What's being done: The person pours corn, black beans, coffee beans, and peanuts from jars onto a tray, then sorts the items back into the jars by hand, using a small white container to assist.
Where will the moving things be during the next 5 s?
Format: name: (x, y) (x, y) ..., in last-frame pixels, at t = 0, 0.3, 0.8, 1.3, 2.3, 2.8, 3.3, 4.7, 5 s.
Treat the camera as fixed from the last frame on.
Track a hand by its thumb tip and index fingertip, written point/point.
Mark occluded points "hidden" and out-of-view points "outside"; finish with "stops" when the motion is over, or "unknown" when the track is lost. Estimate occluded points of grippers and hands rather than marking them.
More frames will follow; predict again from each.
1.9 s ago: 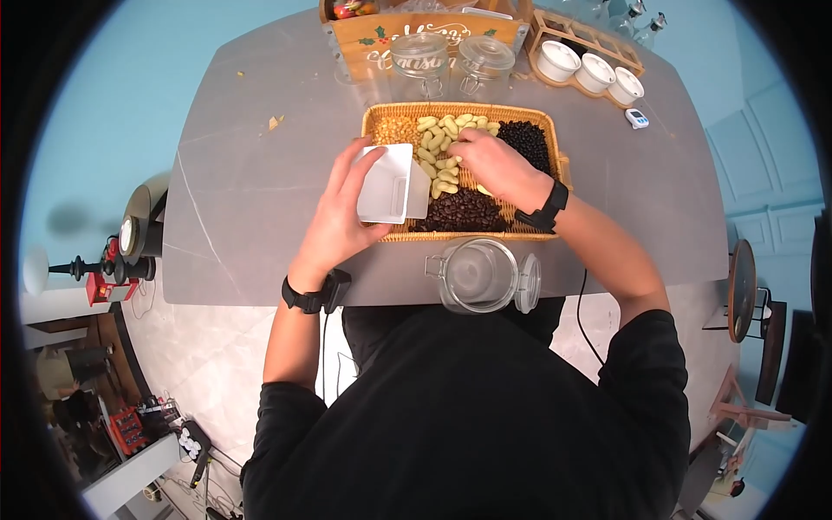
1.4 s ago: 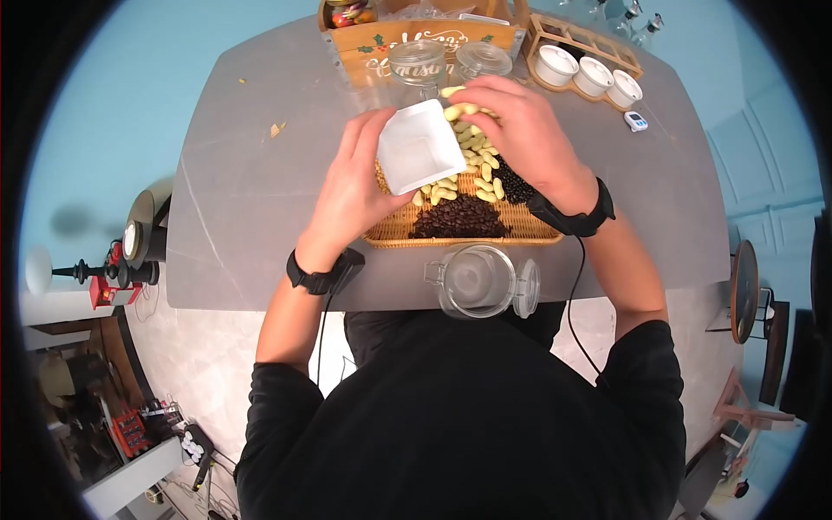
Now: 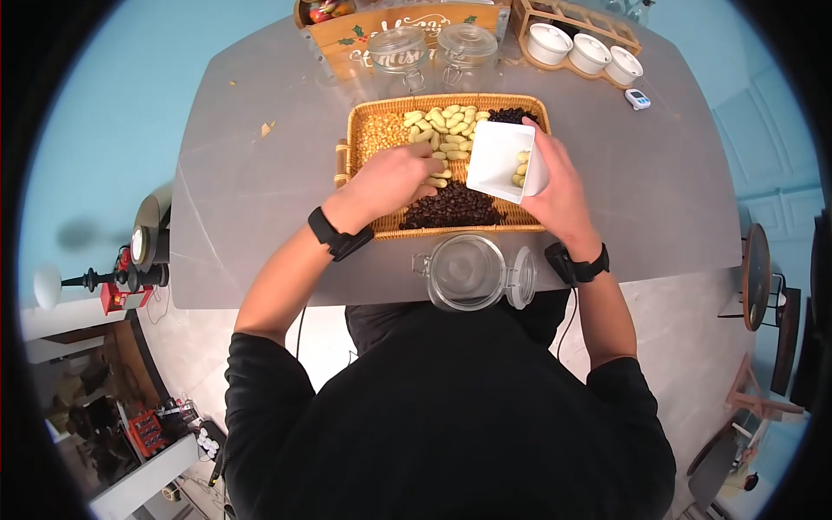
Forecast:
bunch of peanuts in shells: (443, 134) (443, 134) (443, 134) (443, 134) (443, 134) (443, 134) (443, 134) (443, 134) (511, 165)
left hand: (431, 192)/(438, 172) (431, 168)/(433, 155) (403, 189)/(421, 160) (414, 177)/(427, 160) (454, 141)/(473, 118) (458, 122)/(463, 115) (487, 120)/(497, 103) (442, 129)/(454, 118) (488, 128)/(500, 112)

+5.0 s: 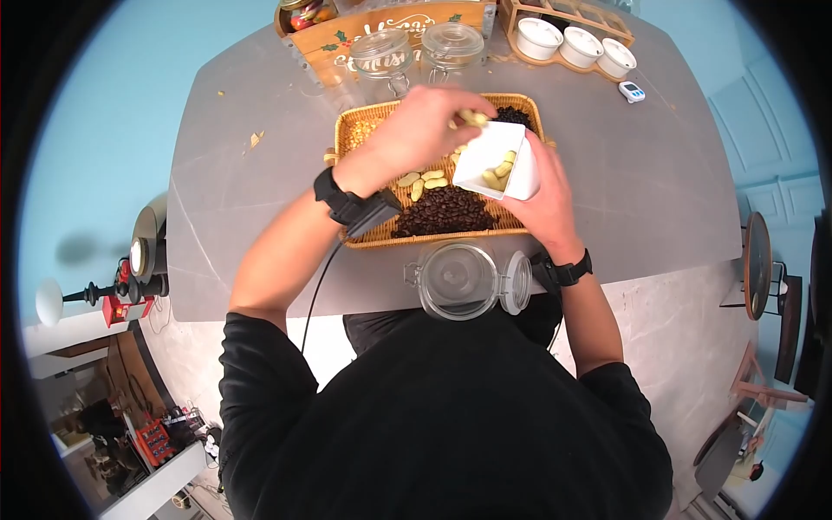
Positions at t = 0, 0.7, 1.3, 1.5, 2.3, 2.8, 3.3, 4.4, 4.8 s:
white square plastic container: (494, 160) (495, 160) (494, 161) (494, 160) (494, 160) (495, 160) (507, 156) (529, 147) (523, 149)
bunch of peanuts in shells: (499, 172) (503, 172) (499, 172) (499, 172) (500, 171) (507, 170) (514, 170) (539, 166) (537, 167)
left hand: (475, 133)/(488, 115) (420, 184)/(437, 153) (419, 186)/(440, 167) (424, 180)/(442, 165) (442, 136)/(453, 120) (420, 177)/(419, 159) (436, 178)/(443, 159) (466, 183)/(484, 171) (450, 174)/(466, 166)
right hand: (495, 195)/(523, 131) (497, 196)/(524, 131) (495, 196)/(524, 131) (496, 196)/(524, 130) (495, 196)/(523, 130) (498, 197)/(525, 132) (508, 192)/(540, 133) (507, 177)/(565, 135) (503, 180)/(563, 134)

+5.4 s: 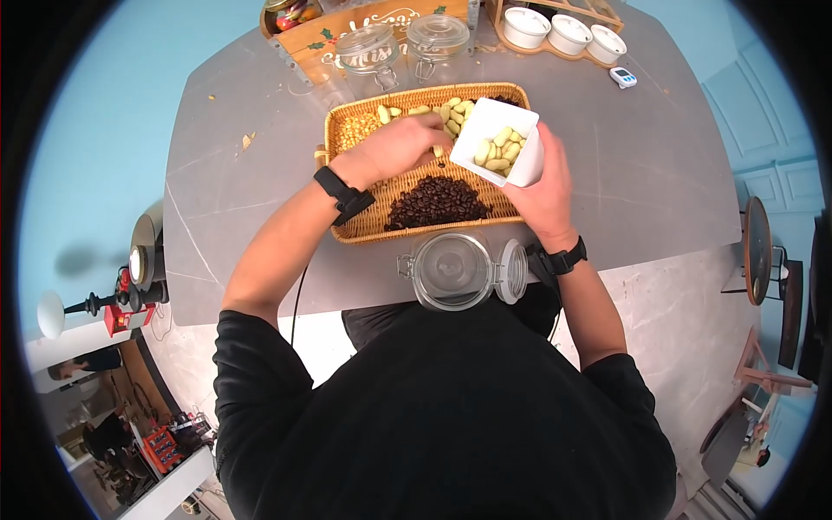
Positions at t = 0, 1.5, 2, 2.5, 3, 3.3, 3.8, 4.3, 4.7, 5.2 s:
white square plastic container: (497, 143) (484, 148) (484, 147) (514, 135) (506, 137) (485, 145) (491, 146) (523, 140) (500, 141) (492, 144)
bunch of peanuts in shells: (498, 151) (475, 155) (474, 155) (510, 144) (503, 146) (482, 151) (485, 151) (515, 147) (500, 153) (493, 154)
left hand: (430, 156)/(446, 146) (402, 123)/(404, 118) (417, 121)/(424, 108) (439, 124)/(453, 97) (441, 125)/(454, 110) (434, 126)/(444, 116) (473, 129)/(486, 109) (407, 176)/(412, 134) (407, 154)/(413, 143) (454, 129)/(462, 113)
right hand: (497, 178)/(534, 120) (488, 185)/(517, 120) (488, 186)/(516, 120) (493, 168)/(552, 120) (493, 171)/(544, 120) (489, 182)/(519, 119) (484, 179)/(520, 117) (492, 173)/(542, 123) (484, 178)/(533, 122) (479, 180)/(527, 121)

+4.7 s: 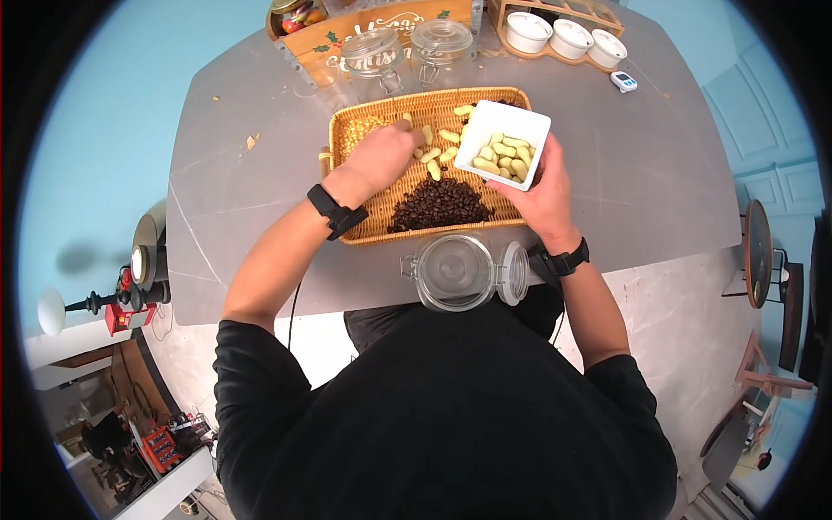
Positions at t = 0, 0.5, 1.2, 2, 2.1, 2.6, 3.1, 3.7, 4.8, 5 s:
left hand: (411, 157)/(417, 146) (457, 132)/(466, 116) (435, 171)/(443, 138) (423, 170)/(438, 151) (422, 170)/(437, 152) (419, 146)/(432, 133) (449, 115)/(453, 85) (423, 152)/(434, 141) (451, 156)/(460, 136) (447, 152)/(457, 136)
right hand: (487, 181)/(536, 126) (482, 183)/(530, 124) (487, 176)/(541, 125) (487, 177)/(538, 123) (486, 178)/(537, 123) (485, 179)/(536, 123) (486, 179)/(536, 123) (484, 181)/(534, 123) (514, 189)/(552, 127) (507, 190)/(543, 124)

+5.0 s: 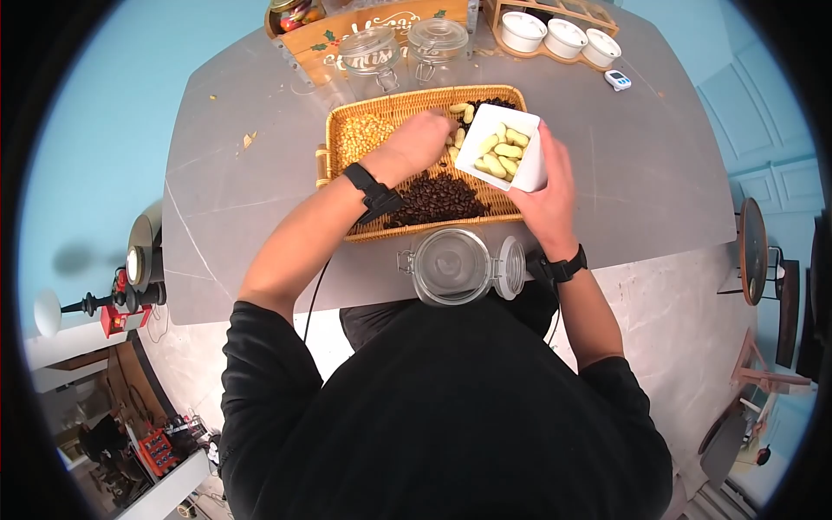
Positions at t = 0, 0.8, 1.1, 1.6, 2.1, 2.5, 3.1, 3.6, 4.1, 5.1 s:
white square plastic container: (501, 147) (507, 143) (505, 144) (501, 146) (500, 148) (500, 149) (512, 147) (507, 148) (507, 148) (544, 161)
bunch of peanuts in shells: (501, 152) (502, 149) (501, 150) (497, 152) (497, 150) (497, 149) (511, 153) (506, 154) (506, 153) (530, 169)
left hand: (443, 149)/(452, 134) (453, 121)/(454, 101) (452, 161)/(455, 135) (444, 157)/(451, 138) (449, 153)/(463, 143) (483, 133)/(493, 107) (471, 115)/(472, 106) (461, 123)/(471, 113) (450, 123)/(458, 115) (479, 253)/(477, 80)

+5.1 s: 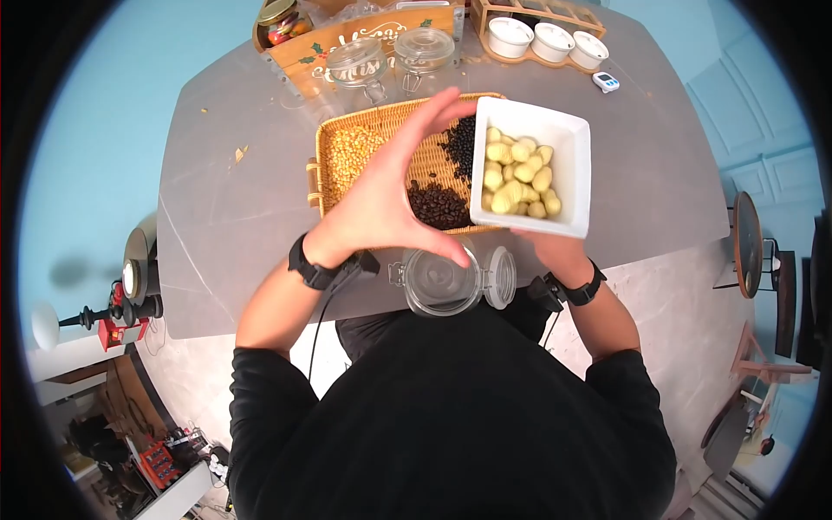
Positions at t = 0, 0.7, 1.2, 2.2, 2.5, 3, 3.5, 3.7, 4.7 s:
white square plastic container: (530, 166) (401, 263) (400, 273) (424, 249) (423, 253) (423, 253) (255, 223) (254, 234) (261, 232)
bunch of peanuts in shells: (519, 174) (392, 259) (419, 265) (440, 276) (447, 279) stops
hinged glass jar lid: (499, 277) (499, 277) (499, 277) (499, 277) (499, 277) (499, 277) (499, 277) (499, 277) (511, 292)
left hand: (467, 263)/(458, 89) (374, 292)/(383, 219) (373, 317)/(401, 233) (377, 296)/(424, 245) (383, 299)/(437, 252) (408, 294)/(459, 272) (267, 263)/(229, 237) (259, 253)/(225, 235) (420, 317)/(405, 253)
right hand: (490, 225)/(538, 138) (469, 262)/(465, 197) (439, 267)/(444, 209) (449, 265)/(455, 203) (486, 250)/(487, 188) (499, 246)/(496, 186) (554, 261)/(530, 217) (522, 298)/(531, 244) (501, 337)/(519, 263)

